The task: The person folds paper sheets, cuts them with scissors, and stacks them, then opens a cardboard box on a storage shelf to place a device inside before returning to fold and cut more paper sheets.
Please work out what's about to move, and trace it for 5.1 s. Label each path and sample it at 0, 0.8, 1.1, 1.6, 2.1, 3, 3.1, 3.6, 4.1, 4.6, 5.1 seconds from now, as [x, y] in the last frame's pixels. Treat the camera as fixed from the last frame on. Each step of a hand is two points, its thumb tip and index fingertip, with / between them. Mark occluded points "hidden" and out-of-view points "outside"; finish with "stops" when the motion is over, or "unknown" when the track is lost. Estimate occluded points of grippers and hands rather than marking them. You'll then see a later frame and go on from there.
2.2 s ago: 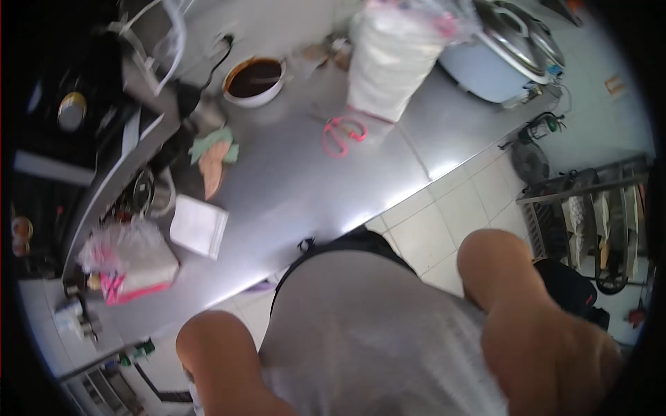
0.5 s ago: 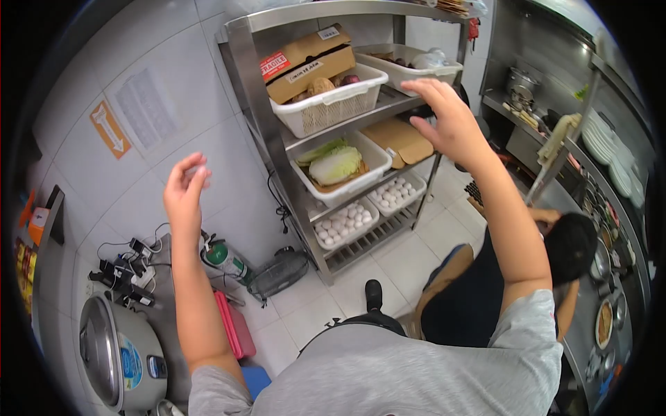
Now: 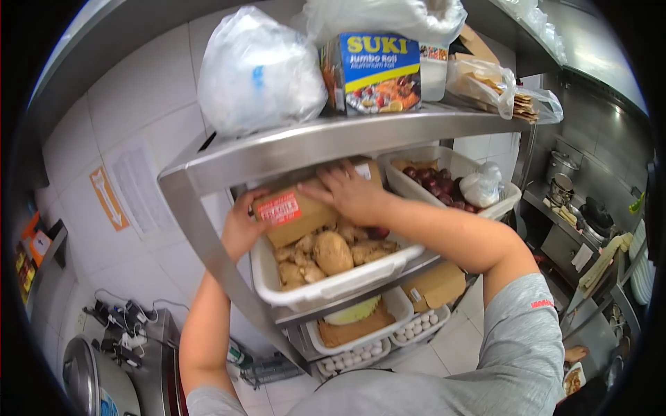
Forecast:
cardboard box with red FRAGILE sticker: [312, 203] [386, 204] [390, 203] [380, 196] [393, 206] [400, 199] stops
dark gray power bank: hidden hidden hidden hidden hidden hidden hidden hidden [122, 300] [164, 300] [187, 314]
left hand: [274, 222]/[262, 190] [181, 211]/[181, 200] [230, 321]/[235, 296] [362, 278]/[379, 260] [362, 276]/[379, 255] [186, 314]/[181, 311] [170, 301]/[163, 297] [135, 302]/[123, 298] [121, 297]/[114, 300] [158, 290]/[166, 284] [171, 289]/[188, 292]
right hand: [335, 201]/[301, 185] [435, 219]/[413, 187] [465, 171]/[455, 158] [459, 168]/[461, 157] [429, 197]/[420, 175] [468, 294]/[451, 259] [464, 300]/[451, 262] [155, 306]/[155, 269] [148, 283]/[143, 262] [168, 320]/[172, 290] [184, 328]/[199, 311]

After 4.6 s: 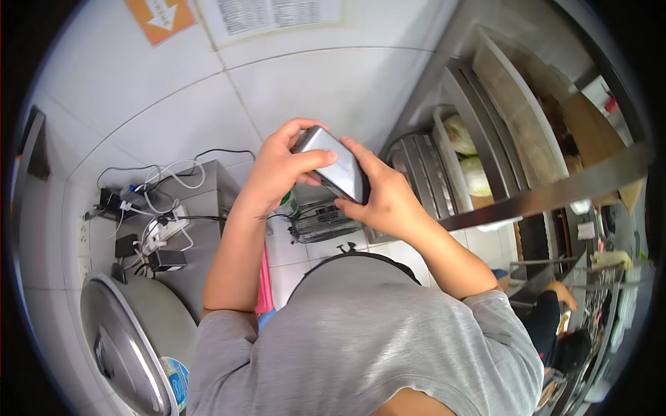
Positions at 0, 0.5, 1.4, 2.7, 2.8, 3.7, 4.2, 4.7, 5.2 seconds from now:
dark gray power bank: [333, 164] [407, 195] [447, 237] [607, 249] [608, 248] [605, 241] stops
large ginger root: hidden hidden hidden [535, 91] [535, 91] [540, 69] [527, 62] [524, 79] [556, 81]
left hand: [331, 146]/[327, 129] [397, 150]/[401, 149] [436, 159]/[435, 153] [559, 73]/[551, 63] [541, 70]/[535, 60] [530, 49]/[525, 25] [528, 51]/[511, 50] [505, 80]/[510, 62] [532, 44]/[522, 43]
right hand: [342, 207]/[349, 142] [405, 224]/[403, 182] [444, 269]/[448, 217] [602, 265]/[602, 236] [603, 264]/[604, 236] [601, 254]/[599, 230] stops

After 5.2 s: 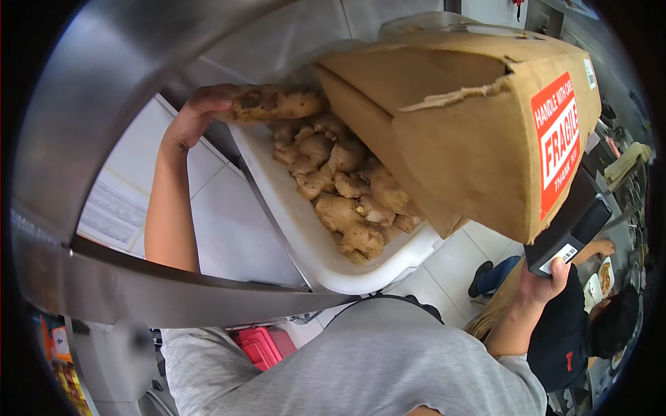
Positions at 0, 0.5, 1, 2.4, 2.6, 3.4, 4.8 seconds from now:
cardboard box with red FRAGILE sticker: [468, 130] [468, 130] [468, 130] [489, 133] [484, 104] [438, 94] [497, 110]
dark gray power bank: [568, 227] [564, 227] [571, 229] [561, 203] [586, 190] [561, 123] [477, 44]
large ginger root: [273, 103] [292, 136] [292, 136] hidden hidden hidden hidden
potato: [392, 188] [392, 188] [404, 186] hidden [317, 176] stops
left hand: [226, 102]/[244, 94] [245, 67]/[242, 57] [425, 228]/[412, 181] [371, 164]/[375, 56] [328, 101]/[292, 20] [353, 77]/[366, 23] [304, 45]/[404, 14]
right hand: [560, 262]/[554, 208] [556, 265]/[550, 207] [560, 269]/[554, 204] [549, 232]/[559, 184] [562, 233]/[592, 171] [586, 162]/[579, 90] [422, 110]/[405, 50]

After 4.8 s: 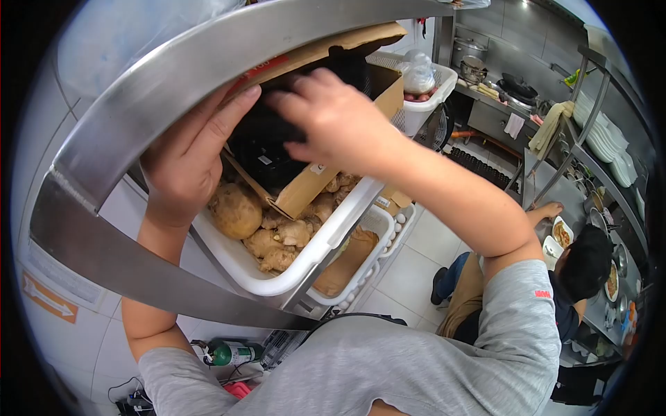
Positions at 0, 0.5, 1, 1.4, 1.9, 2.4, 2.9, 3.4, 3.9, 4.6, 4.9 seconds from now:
cardboard box with red FRAGILE sticker: [307, 125] [286, 121] [300, 110] [312, 120] [299, 124] [295, 118] [295, 112] [306, 111] [298, 101] [270, 106] [264, 104]
dark gray power bank: [333, 78] [324, 77] [394, 66] [390, 59] [307, 83] hidden hidden hidden hidden hidden hidden
white basket of red onions: [425, 96] [425, 96] [425, 96] [425, 96] [425, 96] [425, 96] [425, 96] [425, 96] [425, 96] [392, 82] [393, 82]
left hand: [202, 118]/[251, 85] [185, 131]/[213, 96] [302, 160]/[316, 101] [311, 82]/[299, 68] [267, 68]/[262, 56] [297, 106]/[278, 78] [185, 138]/[181, 115] [278, 197]/[258, 126] [206, 134]/[212, 133] [162, 150]/[178, 140] [166, 147]/[182, 137]
right hand: [300, 142]/[277, 101] [337, 112]/[312, 73] [404, 89]/[393, 45] [410, 84]/[400, 40] [325, 87]/[307, 61] [342, 100]/[352, 83] [354, 54]/[355, 38] [356, 59]/[353, 45] [350, 58]/[340, 66] [425, 122]/[432, 110] [396, 118]/[407, 116]

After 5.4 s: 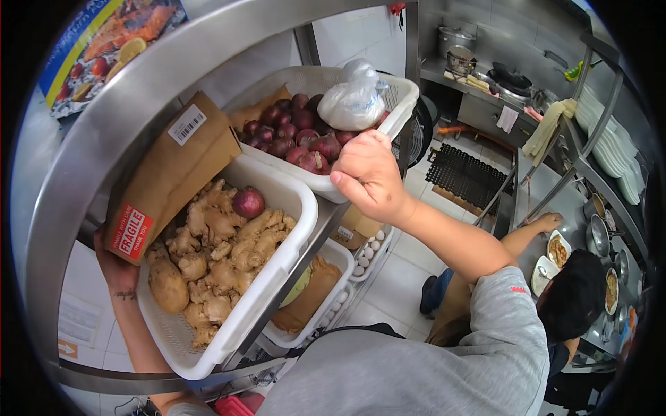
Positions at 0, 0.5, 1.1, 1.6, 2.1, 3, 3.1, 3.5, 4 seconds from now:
cardboard box with red FRAGILE sticker: [174, 175] [156, 202] [160, 190] [161, 191] [159, 191] [169, 168] stops
white basket of red onions: [317, 130] [291, 132] [331, 127] stops
small knotted white plastic bag: [353, 100] [353, 100] [349, 87] [376, 69] [303, 106] [303, 106] [303, 106] [303, 106] hidden
left hand: [103, 225]/[116, 211] [97, 253]/[108, 237] [98, 242]/[110, 229] stops
right hand: [338, 179]/[345, 179] [326, 194]/[338, 182] [356, 74]/[353, 60] [404, 39]/[403, 31] [336, 81]/[344, 66] unknown

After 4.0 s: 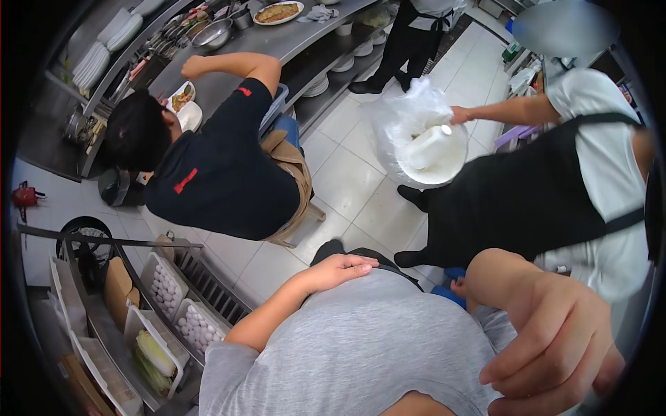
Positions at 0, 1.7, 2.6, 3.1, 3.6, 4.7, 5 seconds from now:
white paper sheets: hidden [581, 114] [590, 120] [581, 132] [578, 132] [573, 121] [573, 119]
left hand: [369, 267]/[376, 265] [470, 71]/[469, 70] [574, 124]/[582, 131] [567, 132]/[571, 135] [569, 132]/[568, 132] [564, 126]/[563, 132] [569, 129]/[567, 129]
right hand: outside/[524, 413] [543, 92]/[544, 96] [590, 129]/[591, 132] [580, 131]/[582, 135] [577, 134]/[579, 138] [568, 117]/[580, 129] [571, 125]/[572, 128]

